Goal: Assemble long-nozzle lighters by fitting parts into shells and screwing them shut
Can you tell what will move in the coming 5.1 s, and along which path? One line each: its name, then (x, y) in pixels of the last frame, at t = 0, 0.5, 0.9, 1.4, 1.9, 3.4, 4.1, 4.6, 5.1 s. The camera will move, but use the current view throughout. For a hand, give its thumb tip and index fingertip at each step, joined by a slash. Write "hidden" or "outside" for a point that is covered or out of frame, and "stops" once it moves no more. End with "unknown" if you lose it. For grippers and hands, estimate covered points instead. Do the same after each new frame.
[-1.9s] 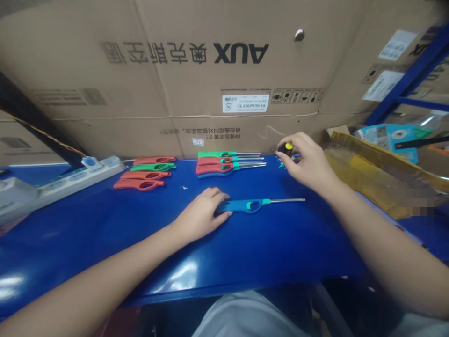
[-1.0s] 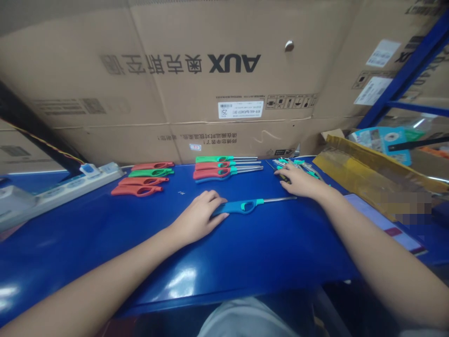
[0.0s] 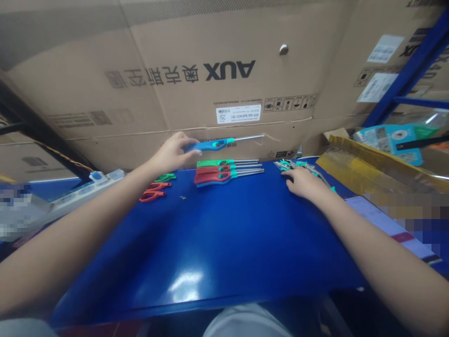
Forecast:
blue long-nozzle lighter: (218, 144) (232, 185) (227, 187) stops
red lighter shell half: (149, 195) (149, 195) (149, 195) (149, 195) hidden (233, 221) (235, 213) stops
red lighter shell half: (149, 198) (149, 198) (149, 198) (149, 198) hidden (233, 225) (235, 218) stops
left hand: (200, 152)/(199, 145) (214, 190)/(215, 181) (211, 194)/(212, 189) (208, 191)/(207, 184) unknown
right hand: (287, 180)/(281, 174) (287, 182)/(281, 174) (287, 182)/(280, 175) (286, 183)/(280, 175) (279, 172)/(270, 169) (243, 230)/(245, 226) (250, 224)/(256, 215) stops

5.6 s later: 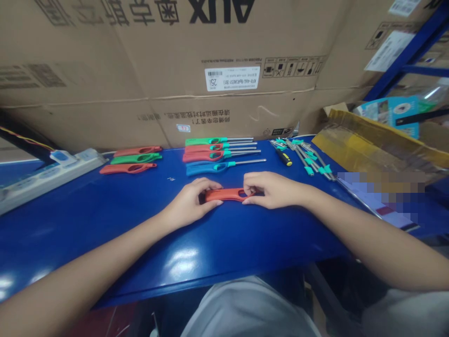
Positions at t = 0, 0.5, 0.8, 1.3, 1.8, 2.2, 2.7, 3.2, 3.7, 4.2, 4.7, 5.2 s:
red lighter shell half: (229, 193) (233, 179) (234, 207) (233, 202) (231, 200) (230, 199) (230, 199) (228, 200) (223, 200) stops
red lighter shell half: (229, 198) (229, 195) (226, 189) (226, 186) (225, 186) (224, 185) (218, 183) stops
metal nozzle with wires and teal collar: hidden hidden hidden hidden hidden hidden hidden (304, 138) (259, 160) (248, 181) (250, 188) (253, 195)
left hand: (223, 201)/(222, 190) (221, 201)/(218, 190) (216, 195)/(219, 185) (216, 201)/(225, 192) (209, 200)/(219, 195) (211, 197)/(218, 191) (219, 207)/(226, 194) (217, 207)/(224, 197) (211, 206)/(216, 197) (212, 185)/(213, 184) (218, 189)/(216, 187) (219, 195)/(221, 191)
right hand: (245, 203)/(253, 198) (249, 174)/(254, 178) (249, 195)/(257, 198) (245, 193)/(250, 188) (240, 189)/(240, 186) (292, 154)/(291, 146) (296, 156)/(299, 154) (299, 143)/(303, 141) (257, 162)/(253, 164) (245, 183)/(236, 182) (248, 193)/(241, 191) (250, 201)/(248, 200)

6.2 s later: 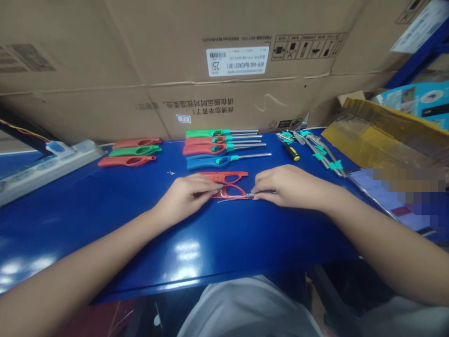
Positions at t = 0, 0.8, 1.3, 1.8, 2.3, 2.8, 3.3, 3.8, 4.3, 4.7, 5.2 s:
red lighter shell half: (224, 194) (224, 194) (226, 202) (227, 202) stops
left hand: (218, 192)/(228, 190) (220, 194)/(228, 193) (225, 201)/(233, 193) (225, 203)/(232, 200) (225, 206)/(232, 199) (225, 207)/(234, 199) (226, 206)/(233, 200) (227, 207)/(234, 201) (227, 207)/(234, 198) (227, 207)/(236, 194) (227, 209)/(236, 202)
right hand: (258, 195)/(255, 200) (250, 196)/(249, 196) (241, 196)/(234, 191) (237, 198)/(236, 197) (239, 195)/(239, 195) (240, 195)/(242, 195) (240, 195)/(244, 197) (241, 196)/(243, 196) (241, 196)/(244, 196) (243, 197)/(248, 197) (246, 197)/(248, 197)

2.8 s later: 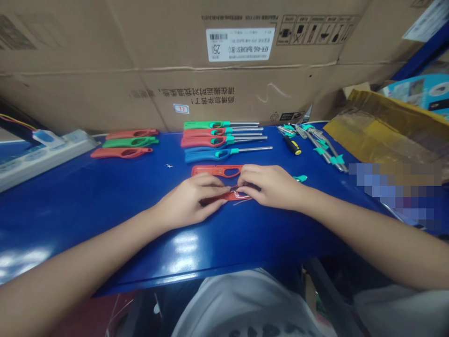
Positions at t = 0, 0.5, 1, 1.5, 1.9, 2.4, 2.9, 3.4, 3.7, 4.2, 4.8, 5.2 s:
right hand: (240, 189)/(241, 189) (240, 189)/(244, 191) (241, 190)/(243, 190) (241, 190)/(244, 190) (243, 190)/(248, 191) (246, 191)/(248, 191) (247, 189)/(248, 190) (250, 190)/(247, 191) stops

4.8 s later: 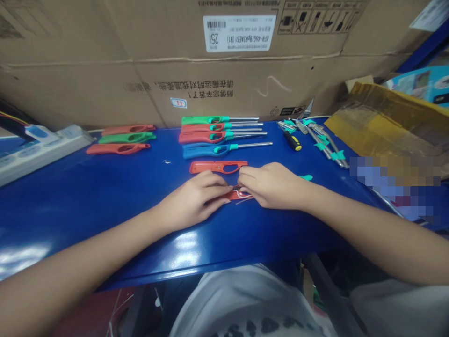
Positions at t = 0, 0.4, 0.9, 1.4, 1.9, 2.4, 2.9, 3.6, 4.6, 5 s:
red lighter shell half: (230, 195) (230, 195) (231, 195) (226, 192) (226, 193) (226, 194) (224, 194) (222, 191) stops
left hand: (229, 200)/(236, 194) (229, 200)/(236, 194) (229, 201)/(236, 195) (227, 198)/(233, 183) (230, 195)/(233, 196) (230, 196)/(232, 197) (228, 196)/(229, 198) (218, 190)/(224, 187) stops
right hand: (247, 187)/(246, 187) (249, 187)/(245, 188) (244, 188)/(247, 189) (238, 188)/(236, 183) (236, 194)/(233, 193) (237, 197)/(234, 196) (235, 197)/(233, 196) (262, 186)/(260, 189) (267, 183)/(268, 193) (266, 184)/(267, 194)

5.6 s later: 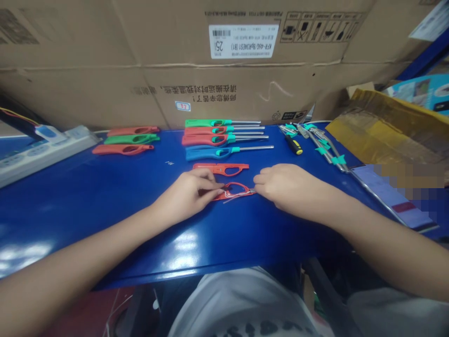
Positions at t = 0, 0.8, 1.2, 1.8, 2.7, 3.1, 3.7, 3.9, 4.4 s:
left hand: (221, 190)/(227, 191) (225, 198)/(232, 198) (226, 199)/(232, 201) (224, 204)/(228, 200) (224, 202)/(229, 200) (223, 201)/(231, 199) (222, 201)/(233, 199) (222, 200)/(231, 198) (223, 199)/(231, 195)
right hand: (270, 191)/(267, 199) (246, 192)/(244, 194) (247, 194)/(241, 197) (247, 197)/(242, 199) (247, 200)/(238, 199) (247, 199)/(239, 199) (246, 200)/(244, 201) (244, 197)/(240, 199) (252, 186)/(243, 193)

